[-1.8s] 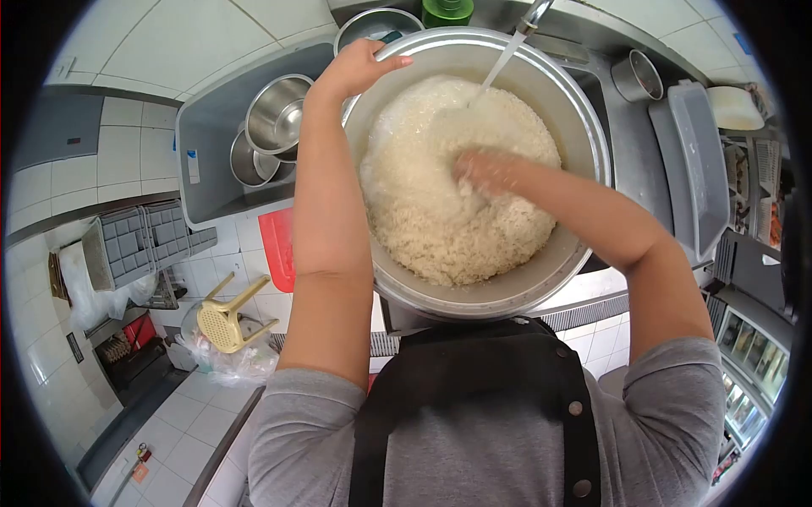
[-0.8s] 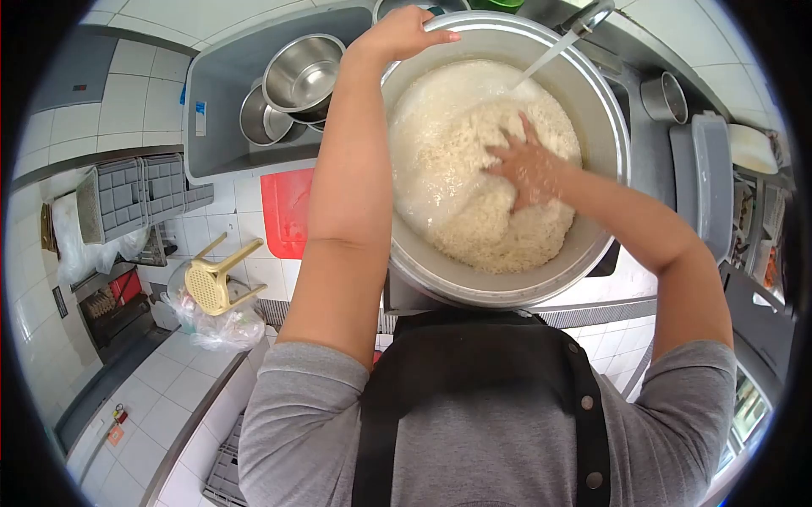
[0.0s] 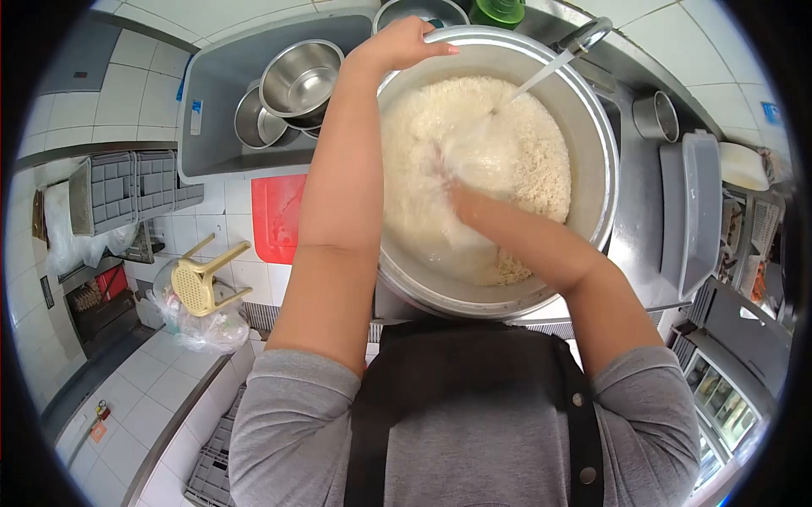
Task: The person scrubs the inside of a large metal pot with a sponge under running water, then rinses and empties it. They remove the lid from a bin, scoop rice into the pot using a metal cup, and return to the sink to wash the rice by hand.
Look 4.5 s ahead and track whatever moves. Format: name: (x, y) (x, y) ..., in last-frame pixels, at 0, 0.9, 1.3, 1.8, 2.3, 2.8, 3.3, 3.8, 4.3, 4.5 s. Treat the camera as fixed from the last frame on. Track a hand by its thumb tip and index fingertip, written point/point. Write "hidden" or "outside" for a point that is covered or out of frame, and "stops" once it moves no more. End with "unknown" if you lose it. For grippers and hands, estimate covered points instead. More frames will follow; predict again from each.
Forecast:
right hand: (425, 196)/(414, 174) (457, 98)/(507, 89) (433, 168)/(429, 136) (466, 232)/(444, 214) (438, 180)/(433, 143) (502, 142)/(491, 105) (481, 165)/(470, 183) (467, 160)/(465, 136) (436, 167)/(436, 144) (444, 212)/(431, 187)

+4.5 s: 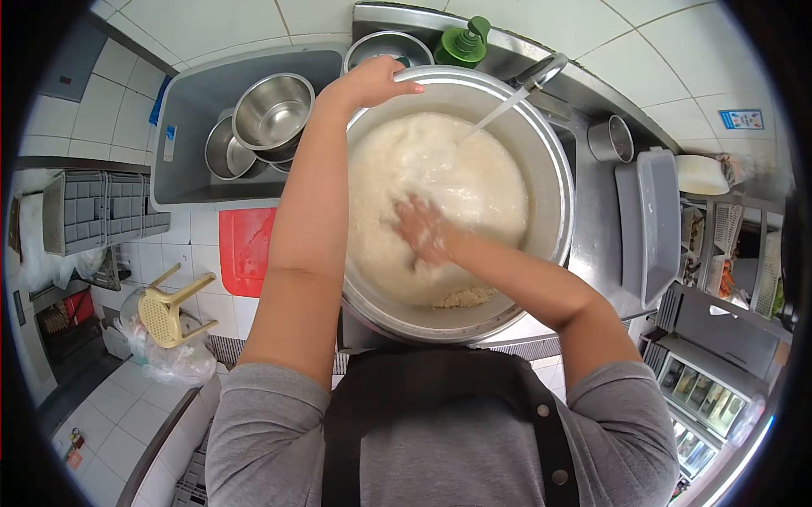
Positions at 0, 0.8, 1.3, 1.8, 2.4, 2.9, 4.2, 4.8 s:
right hand: (406, 244)/(393, 220) (471, 185)/(475, 149) (454, 202)/(425, 214) (439, 192)/(436, 174) (408, 215)/(404, 201) (459, 230)/(455, 218) (422, 193)/(416, 183) (477, 270)/(462, 262)

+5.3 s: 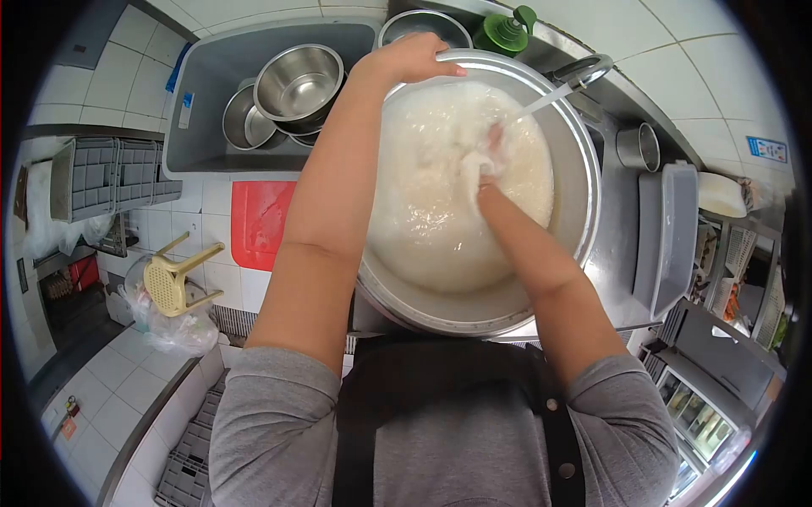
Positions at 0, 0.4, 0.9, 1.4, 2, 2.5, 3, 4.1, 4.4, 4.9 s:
right hand: (447, 172)/(448, 143) (425, 197)/(416, 172) (486, 238)/(482, 226) (459, 177)/(490, 180) (430, 192)/(424, 159) (424, 245)/(409, 221) (499, 206)/(515, 199) (422, 203)/(421, 168) (410, 248)/(408, 213) (483, 201)/(456, 182)

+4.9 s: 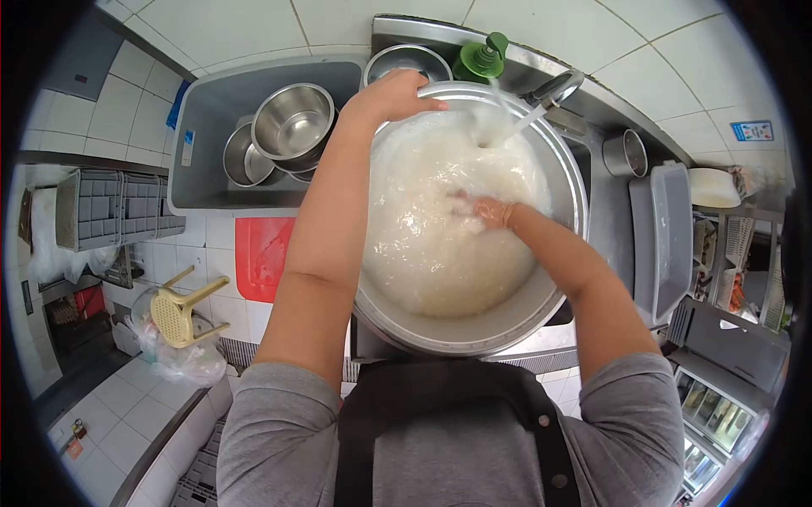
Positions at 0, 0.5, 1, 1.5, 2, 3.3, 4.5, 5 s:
large metal pot: (462, 218) (462, 219) (462, 220) (458, 219) (462, 218) (465, 216) (465, 248) (438, 308)
left hand: (444, 110)/(422, 100) (445, 110)/(418, 104) (447, 111)/(423, 102) (447, 109)/(422, 98) (446, 111)/(423, 102) (448, 110)/(424, 103) (339, 230)/(326, 207) (272, 326)/(297, 306)
right hand: (475, 225)/(448, 209) (433, 217)/(418, 194) (444, 283)/(435, 265) (486, 211)/(518, 213) (436, 224)/(424, 191) (622, 174)/(601, 164) (552, 280)/(558, 268) (536, 312)/(539, 294)

